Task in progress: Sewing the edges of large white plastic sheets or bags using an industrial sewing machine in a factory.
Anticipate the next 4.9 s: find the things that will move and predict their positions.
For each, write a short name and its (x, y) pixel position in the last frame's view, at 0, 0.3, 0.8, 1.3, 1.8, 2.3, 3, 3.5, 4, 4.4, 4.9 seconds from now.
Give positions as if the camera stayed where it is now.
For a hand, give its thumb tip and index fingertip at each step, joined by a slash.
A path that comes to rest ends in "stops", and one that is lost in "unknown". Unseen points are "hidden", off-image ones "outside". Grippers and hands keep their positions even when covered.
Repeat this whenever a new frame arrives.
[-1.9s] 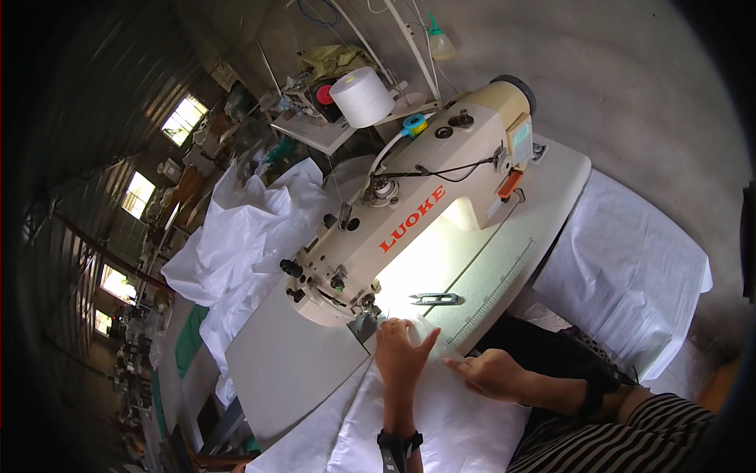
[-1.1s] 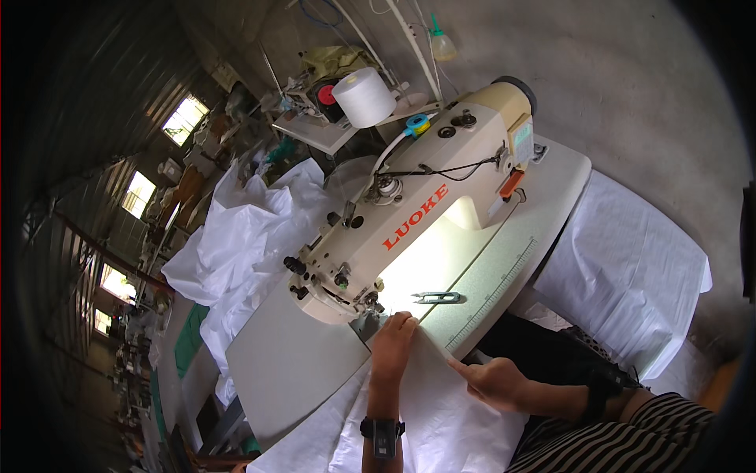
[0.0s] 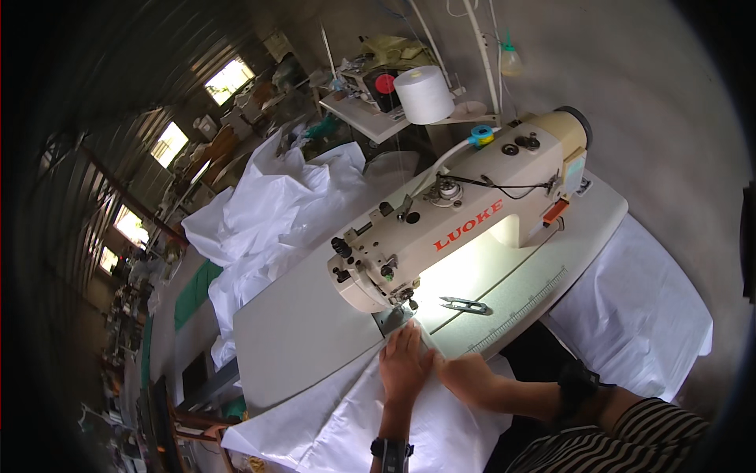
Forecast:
large white plastic sheet: (378, 420) (364, 420) (366, 417) (359, 416) (360, 414) (370, 437) (363, 452) (375, 450) (382, 446) (373, 436) (354, 411)
left hand: (431, 352)/(415, 330) (422, 341)/(410, 318) (418, 337)/(411, 318) (413, 337)/(410, 318) (403, 361)/(400, 350) (452, 451)/(411, 449) outside outside outside outside (490, 465)/(488, 462)
right hand: (448, 373)/(442, 361) (442, 366)/(436, 349) (438, 357)/(436, 349) (419, 295)/(419, 295) (454, 356)/(447, 343) (502, 450)/(496, 439) outside/(497, 467) outside outside (444, 458)/(434, 458) (459, 395)/(445, 365)

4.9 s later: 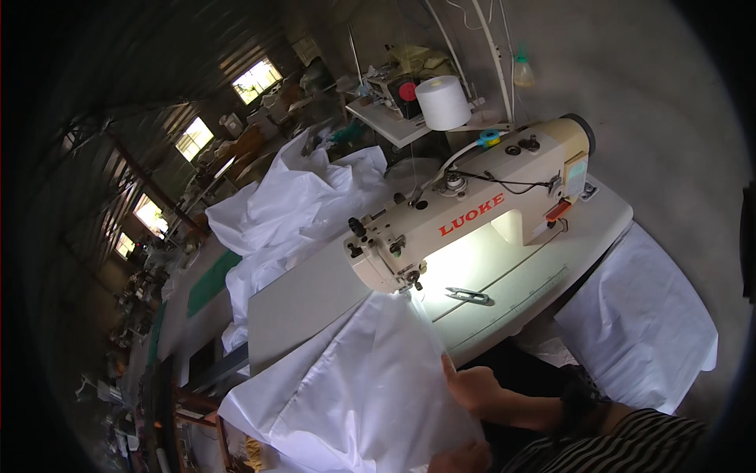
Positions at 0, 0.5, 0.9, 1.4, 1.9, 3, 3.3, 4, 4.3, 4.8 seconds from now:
large white plastic sheet: (354, 390) (350, 382) (360, 400) (362, 412) (365, 417) (352, 393) (347, 380) (345, 371) (351, 387) (349, 393)
left hand: (482, 457)/(480, 453) (452, 400)/(450, 394) (456, 457)/(446, 453) outside/(437, 464) outside/(452, 471) (494, 464)/(491, 464) (468, 432)/(469, 430) (435, 405)/(429, 396) (458, 438)/(433, 434) outside
right hand: (458, 387)/(447, 356) (427, 338)/(420, 312) (494, 424)/(491, 413) (517, 448)/(526, 435) (520, 456)/(527, 442) (454, 385)/(447, 355) (451, 376)/(444, 350) (461, 367)/(453, 342) (502, 428)/(503, 421) (510, 447)/(501, 437)

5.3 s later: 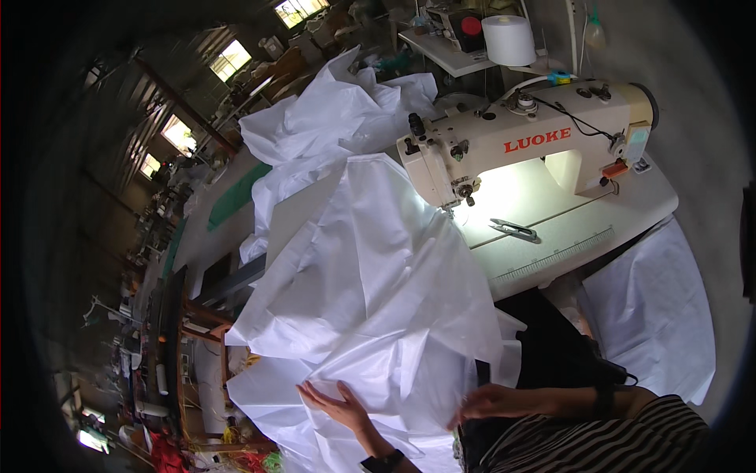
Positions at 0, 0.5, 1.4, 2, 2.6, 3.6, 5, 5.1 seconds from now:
large white plastic sheet: (366, 319) (372, 315) (381, 310) (391, 312) (390, 313) (374, 287) (352, 261) (352, 263)
left hand: (339, 384)/(307, 387) (441, 396)/(424, 382) (459, 433)/(454, 424) (472, 422)/(470, 414) (479, 423)/(481, 419) (479, 401)/(490, 385) (439, 271)/(431, 249) (440, 271)/(433, 249)
right hand: (472, 412)/(461, 422) (519, 421)/(511, 424) (514, 451)/(510, 446) (522, 400)/(525, 379) (505, 429)/(501, 424) (474, 295)/(468, 262) (466, 267)/(459, 247) (465, 264)/(458, 245)

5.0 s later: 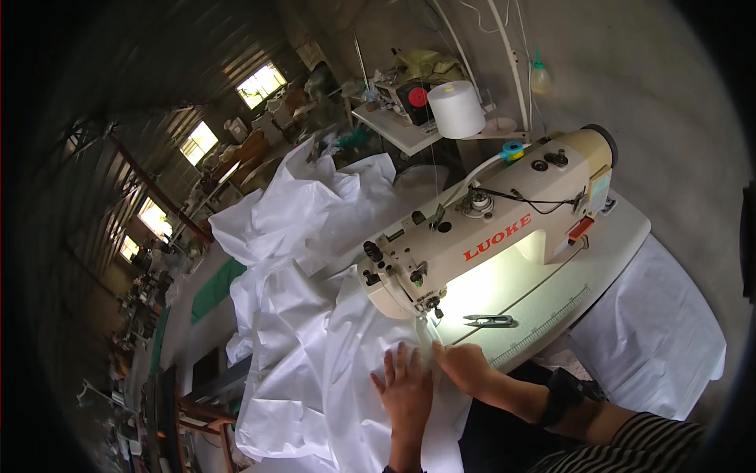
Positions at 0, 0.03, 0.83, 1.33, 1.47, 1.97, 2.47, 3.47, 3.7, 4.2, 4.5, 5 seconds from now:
large white plastic sheet: (337, 372) (337, 374) (341, 370) (341, 371) (342, 371) (340, 387) (321, 391) (379, 428) (375, 434) (342, 444) (374, 431) (370, 443)
left hand: (422, 369)/(411, 350) (423, 368)/(412, 350) (471, 436)/(476, 429) (485, 445)/(489, 438) (485, 434)/(486, 424) (320, 425)/(311, 411) (275, 361)/(266, 351) outside outside outside (286, 465)/(278, 459) (314, 451)/(298, 437)
right hand: (448, 358)/(438, 340) (447, 355)/(437, 338) (460, 395)/(471, 380) (465, 372)/(462, 368) (466, 368)/(464, 366) (454, 407)/(445, 395) (508, 468)/(503, 462) (441, 339)/(449, 334) (505, 448)/(506, 441) (514, 434)/(515, 427) (536, 399)/(539, 391) (431, 463)/(420, 464)

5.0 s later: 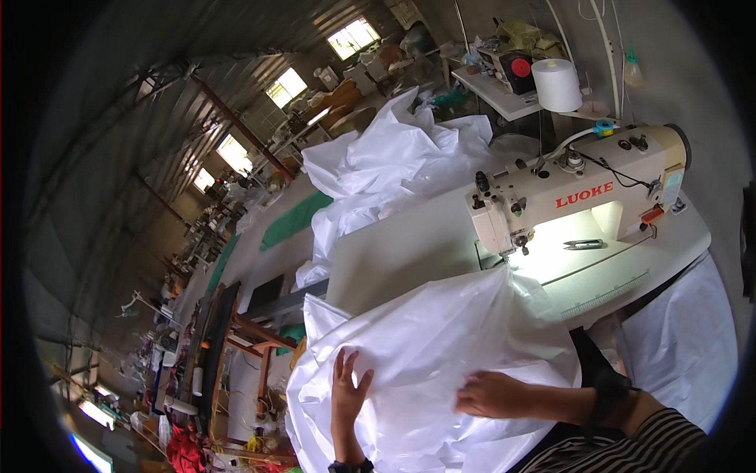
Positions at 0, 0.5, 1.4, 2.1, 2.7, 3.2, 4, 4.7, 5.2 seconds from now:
large white plastic sheet: (425, 372) (440, 369) (463, 366) (465, 365) (468, 366) (459, 359) (459, 355) (472, 350) (480, 348)
left hand: (368, 372)/(357, 355) (420, 397)/(407, 384) (488, 415)/(493, 410) (483, 421)/(474, 404) (490, 417)/(495, 409) (513, 423)/(519, 419) (492, 323)/(489, 304) (504, 299)/(510, 282) (505, 296)/(510, 278)
right hand: (474, 405)/(464, 404) (553, 411)/(553, 396) (512, 435)/(513, 424) (547, 401)/(541, 406) (509, 407)/(499, 404) (538, 403)/(541, 395) (538, 389)/(540, 396) (517, 270)/(518, 269) (524, 293)/(531, 286)

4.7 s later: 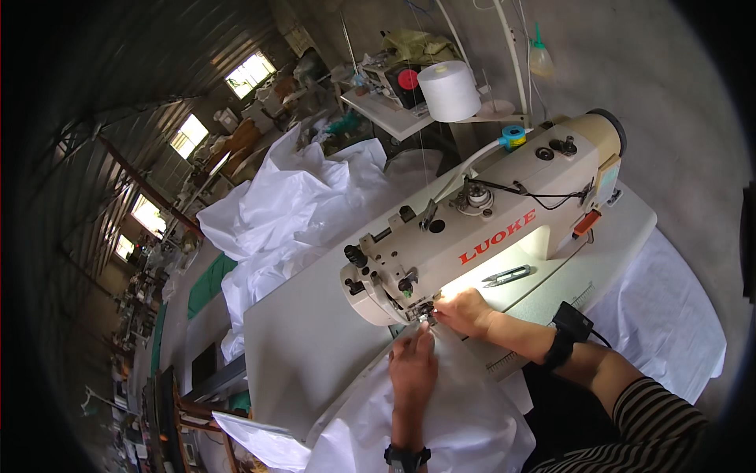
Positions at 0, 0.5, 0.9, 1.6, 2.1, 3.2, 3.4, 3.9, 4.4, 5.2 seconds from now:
large white plastic sheet: (408, 414) (416, 412) (408, 414) (406, 412) (406, 408) (395, 424) (396, 433) (390, 446) (389, 437) (391, 447)
left hand: (427, 353)/(429, 335) (428, 350)/(428, 331) (431, 348)/(429, 333) (428, 355)/(426, 335) (432, 358)/(430, 335) (447, 400)/(447, 388) (485, 460)/(474, 449) outside outside outside
right hand: (435, 317)/(436, 315) (448, 342)/(455, 332) (455, 357)/(445, 338) (443, 339)/(448, 336) (447, 346)/(445, 339) (459, 368)/(455, 352) (512, 426)/(519, 419) (533, 451)/(536, 444) outside outside

